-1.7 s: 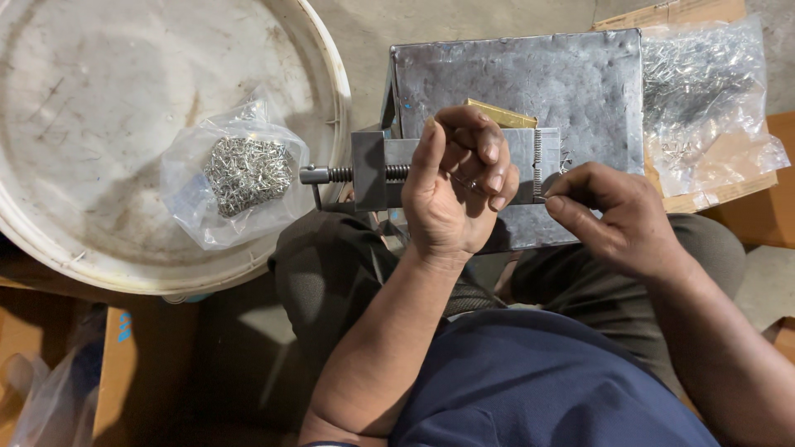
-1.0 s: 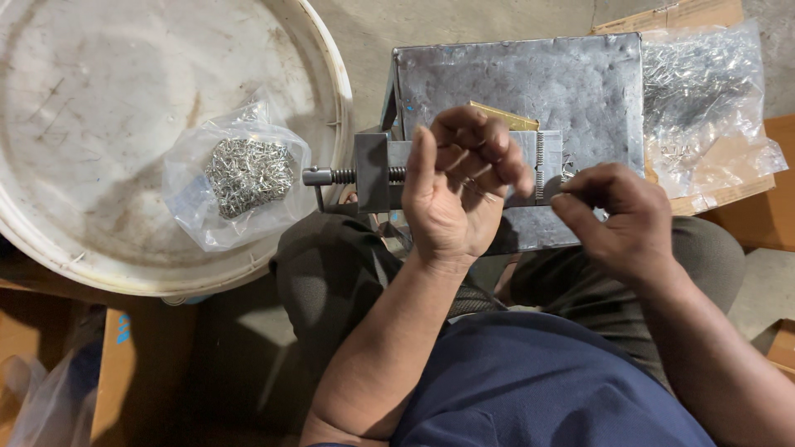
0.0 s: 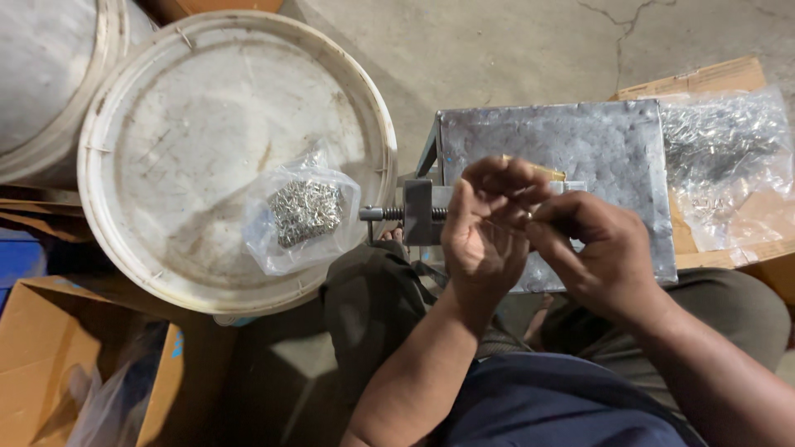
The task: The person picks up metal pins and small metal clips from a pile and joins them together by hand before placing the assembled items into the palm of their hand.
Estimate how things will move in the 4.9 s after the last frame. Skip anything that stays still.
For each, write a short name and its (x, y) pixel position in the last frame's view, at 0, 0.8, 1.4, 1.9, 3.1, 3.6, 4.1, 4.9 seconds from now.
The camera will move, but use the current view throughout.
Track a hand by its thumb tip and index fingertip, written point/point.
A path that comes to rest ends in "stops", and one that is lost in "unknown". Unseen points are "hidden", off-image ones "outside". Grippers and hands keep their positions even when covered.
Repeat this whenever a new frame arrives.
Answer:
left hand: (458, 181)/(497, 168) (542, 199)/(542, 213) (450, 175)/(504, 182) (426, 186)/(494, 174) (432, 185)/(506, 143) (423, 188)/(492, 148) (431, 184)/(496, 147) (510, 180)/(528, 172)
right hand: (535, 227)/(542, 217) (570, 207)/(575, 200) (579, 252)/(587, 244) (589, 234)/(593, 224) (523, 243)/(511, 224) (523, 237)/(522, 220) (519, 243)/(510, 227) (539, 192)/(550, 187)

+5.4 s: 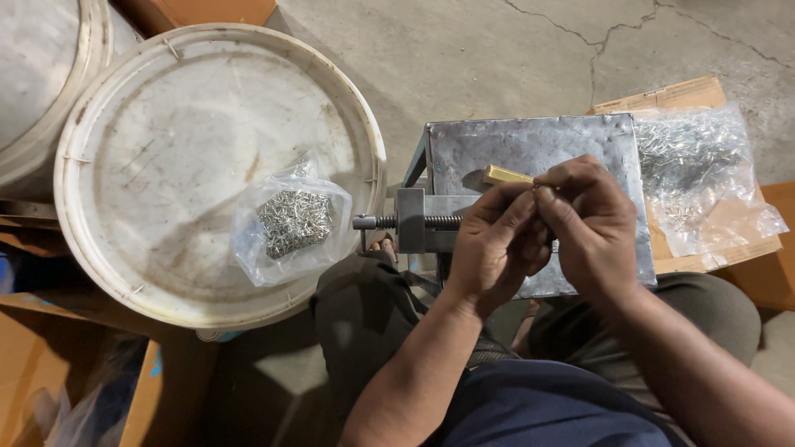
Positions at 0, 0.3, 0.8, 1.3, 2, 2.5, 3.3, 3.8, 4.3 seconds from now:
few small metal pins: hidden (542, 195) (562, 219) (564, 226) (523, 194) (527, 195) (583, 248) hidden hidden
left hand: (520, 199)/(536, 195) (526, 200)/(541, 207) (552, 220)/(558, 229) (551, 226)/(559, 234) (503, 196)/(516, 202) (512, 196)/(525, 202) (570, 240)/(571, 239) (551, 263)/(532, 189) (534, 256)/(516, 183)
right hand: (544, 194)/(547, 188) (557, 197)/(547, 187) (577, 219)/(568, 210) (578, 234)/(572, 222) (569, 258)/(578, 250) (560, 261)/(568, 248) (599, 250)/(607, 243) (602, 267)/(609, 267) (580, 260)/(579, 254)

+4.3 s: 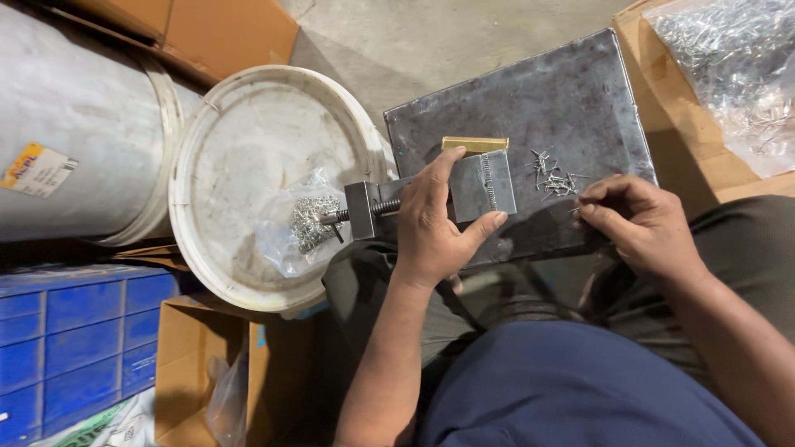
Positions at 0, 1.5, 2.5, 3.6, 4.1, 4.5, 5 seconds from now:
left hand: (503, 217)/(457, 151) (523, 275)/(521, 266) (519, 211)/(442, 163) (510, 226)/(437, 158) (496, 223)/(436, 150) (319, 205)/(308, 202) (317, 194)/(300, 177)
right hand: (590, 208)/(588, 201) (575, 262)/(569, 250) (532, 217)/(533, 208) (588, 226)/(589, 216) (575, 220)/(576, 210) stops

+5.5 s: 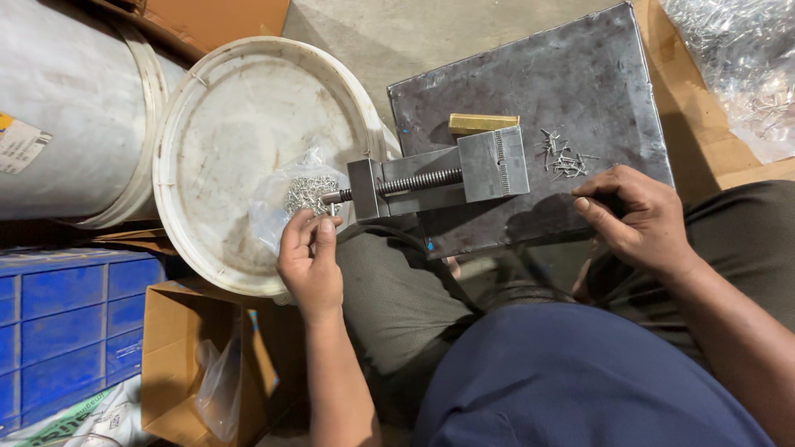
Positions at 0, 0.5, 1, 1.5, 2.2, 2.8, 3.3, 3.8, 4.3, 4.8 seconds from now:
brass hexagonal bar: (484, 123) (484, 123) (484, 123) (484, 123) (471, 118) (546, 57) (582, 124) (582, 125) (607, 129) (605, 102)
left hand: (329, 223)/(315, 211) (328, 156)/(309, 150) (357, 155)/(354, 180) (359, 177)/(350, 203) (356, 161)/(347, 186) (298, 162)/(269, 156) unknown
right hand: (580, 201)/(582, 192) (582, 185)/(589, 169) (452, 217)/(445, 117) (458, 218)/(445, 146) (464, 128)/(482, 104) (544, 29)/(538, 19) (602, 92)/(575, 119) (605, 96)/(584, 96) (634, 85)/(623, 92) (604, 106)/(615, 46)

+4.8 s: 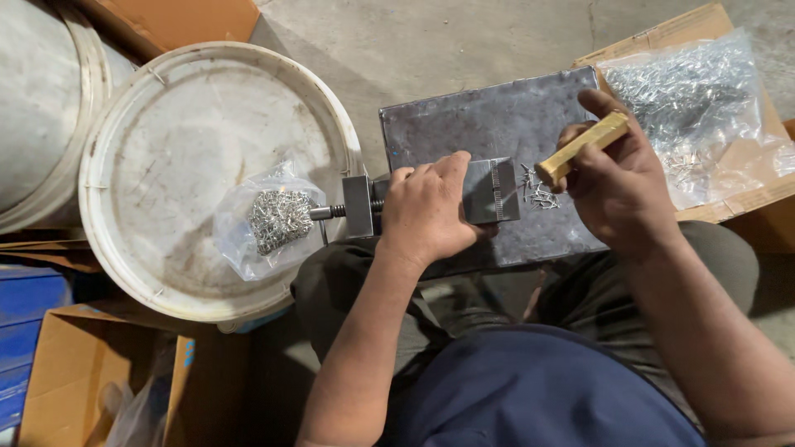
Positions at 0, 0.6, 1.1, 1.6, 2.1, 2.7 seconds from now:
brass hexagonal bar: (581, 147) (533, 133) (529, 134) (526, 161) (525, 173) (527, 198)
left hand: (474, 223)/(463, 158) (471, 229)/(468, 166) (470, 229)/(468, 168) (468, 224)/(463, 174) (466, 221)/(461, 171) (461, 220)/(457, 170)
right hand: (581, 150)/(587, 101) (508, 139)/(532, 95) (501, 147)/(521, 102) (506, 172)/(521, 138) (503, 181)/(516, 147) (504, 209)/(514, 178)

